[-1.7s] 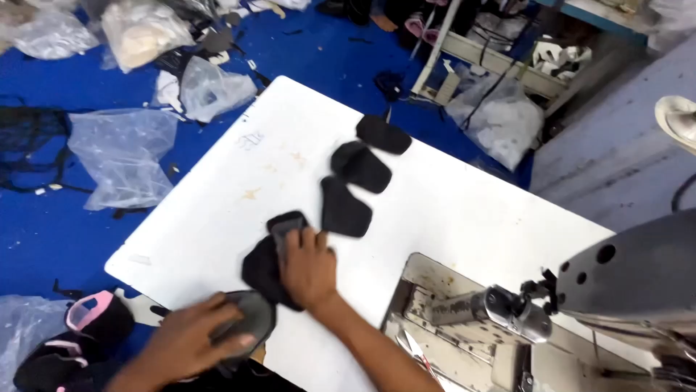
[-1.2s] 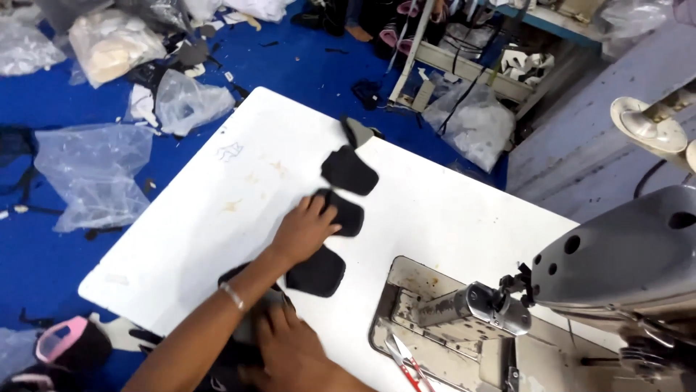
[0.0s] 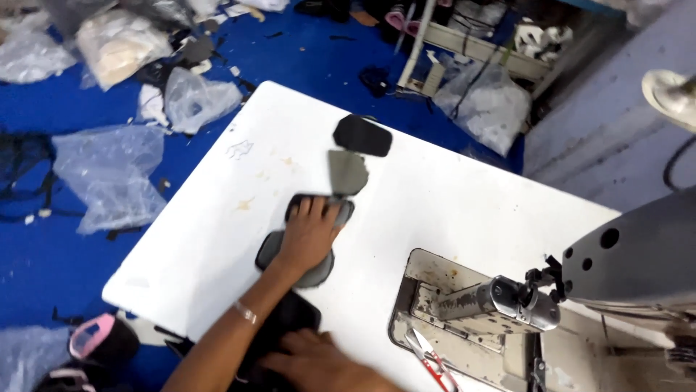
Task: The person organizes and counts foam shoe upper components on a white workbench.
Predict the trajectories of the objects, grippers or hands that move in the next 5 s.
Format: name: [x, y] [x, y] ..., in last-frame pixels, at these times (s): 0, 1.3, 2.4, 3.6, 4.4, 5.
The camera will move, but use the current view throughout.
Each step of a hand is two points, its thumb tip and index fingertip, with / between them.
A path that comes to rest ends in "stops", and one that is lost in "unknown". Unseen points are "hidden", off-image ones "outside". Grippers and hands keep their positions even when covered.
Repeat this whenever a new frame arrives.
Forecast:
chain of black and grey foam shoe pieces: [326, 212] [341, 236] [336, 237] [354, 215] [373, 241] [360, 227]
left hand: [344, 227]/[337, 204] [375, 204]/[355, 199] [320, 347]/[310, 333] [370, 256]/[360, 228] [331, 363]/[321, 361] [387, 246]/[379, 214]
right hand: [275, 388]/[270, 351] [299, 294]/[306, 286] [286, 285]/[302, 271] [284, 328]/[290, 303] [309, 241]/[349, 208] [294, 345]/[304, 324]

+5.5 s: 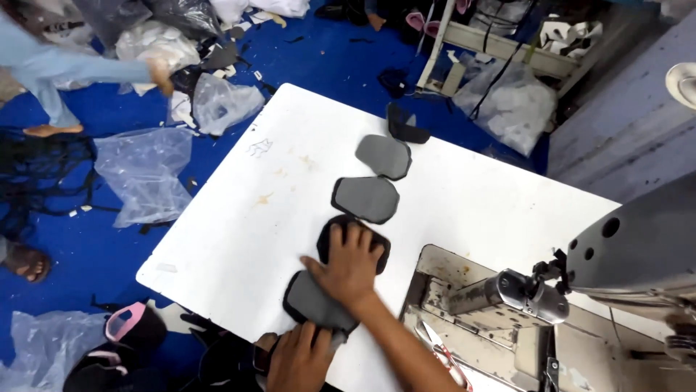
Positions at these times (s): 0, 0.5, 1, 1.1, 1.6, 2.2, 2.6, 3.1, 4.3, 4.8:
chain of black and grey foam shoe pieces: [353, 240] [362, 230] [354, 241] [348, 246] [386, 235] [373, 243] [364, 254] [365, 258] [367, 259] [392, 238]
left hand: [327, 353]/[322, 340] [390, 258]/[381, 222] [334, 364]/[323, 358] [331, 371]/[322, 358] [393, 259]/[385, 229] [372, 258]/[364, 256] [363, 312]/[353, 303] outside [341, 388]/[324, 369] [405, 253]/[396, 232]
right hand: [306, 259]/[337, 224] [292, 345]/[308, 325] [313, 260]/[347, 232] [306, 273]/[340, 245] [288, 362]/[314, 323] [334, 375]/[329, 346] [378, 236]/[395, 222] [311, 295]/[326, 289] [324, 279]/[343, 268] [320, 357]/[329, 346]

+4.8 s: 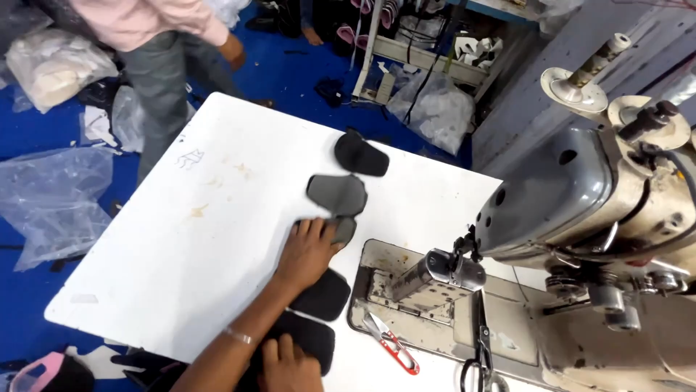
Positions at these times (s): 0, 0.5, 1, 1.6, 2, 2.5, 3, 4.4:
chain of black and grey foam shoe pieces: [332, 234] [315, 244] [342, 240] [314, 261] [315, 255] [337, 234] [329, 242] [322, 233]
left hand: [343, 246]/[334, 228] [289, 372]/[283, 367] [354, 237]/[344, 208] [319, 316]/[307, 315] [306, 352]/[294, 344] [349, 250]/[345, 233] [310, 350]/[303, 342] [333, 293]/[323, 289]
right hand: [268, 357]/[277, 345] [281, 268]/[314, 226] [272, 343]/[276, 326] [321, 220]/[350, 202] [282, 285]/[295, 270] [261, 375]/[281, 342] [300, 238]/[335, 213] [330, 225]/[329, 223]

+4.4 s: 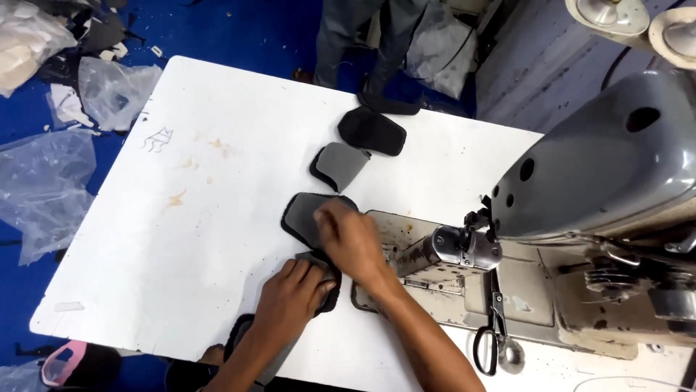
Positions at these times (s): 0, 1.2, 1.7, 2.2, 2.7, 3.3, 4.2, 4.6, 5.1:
chain of black and grey foam shoe pieces: [313, 221] [352, 209] [340, 220] [325, 234] [307, 223] [327, 221] [307, 230] [320, 211] [312, 234]
left hand: [330, 285]/[319, 280] [356, 224]/[344, 195] [314, 310]/[316, 296] [322, 268]/[311, 248] [296, 293]/[304, 278] [324, 266]/[309, 238] [297, 365]/[280, 355] [342, 242]/[332, 211] [333, 305]/[321, 305]
right hand: [320, 213]/[319, 210] [278, 318]/[279, 297] [316, 220]/[349, 185] [286, 284]/[292, 270] [298, 312]/[301, 283] [267, 310]/[267, 288] [261, 288]/[285, 270] [266, 315]/[274, 295] [317, 245]/[325, 240]

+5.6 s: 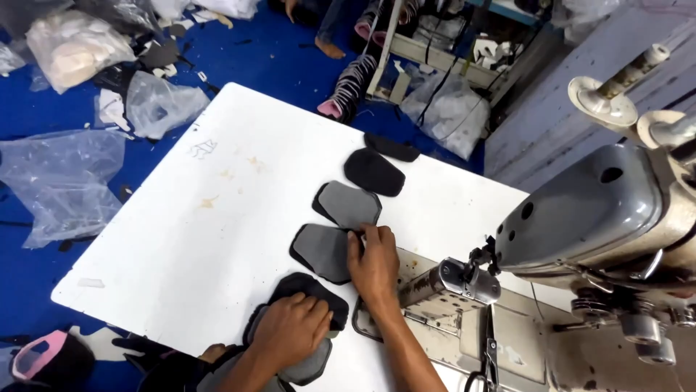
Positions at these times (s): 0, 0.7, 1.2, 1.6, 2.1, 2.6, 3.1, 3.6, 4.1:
chain of black and grey foam shoe pieces: [322, 253] [352, 253] [361, 253] [355, 238] [275, 242] [281, 240] [326, 251] [312, 255] [348, 262]
red thread snips: [408, 349] [408, 349] [408, 349] [389, 345] [365, 339] [377, 339] [398, 345] [382, 355] [399, 360]
left hand: [329, 320]/[318, 317] [326, 359]/[311, 349] [367, 271]/[361, 246] [363, 264]/[347, 264] [274, 267]/[256, 277] [277, 247]/[267, 255] [322, 255]/[305, 262] [305, 267]/[290, 270] [358, 266]/[333, 272]
right hand: [353, 234]/[362, 228] [312, 313]/[319, 300] [298, 373]/[297, 362] [382, 371]/[384, 333] [401, 360]/[406, 349] [415, 360]/[421, 354] [435, 370]/[440, 361] [417, 376]/[422, 368] [429, 384]/[435, 382]

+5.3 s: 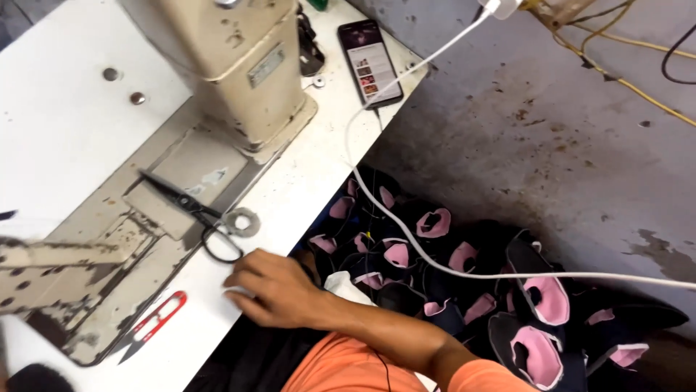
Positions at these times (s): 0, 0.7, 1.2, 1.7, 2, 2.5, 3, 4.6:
right hand: [230, 302]/[227, 291] [350, 222]/[349, 213] [376, 316]/[383, 316] [371, 311]/[378, 316] stops

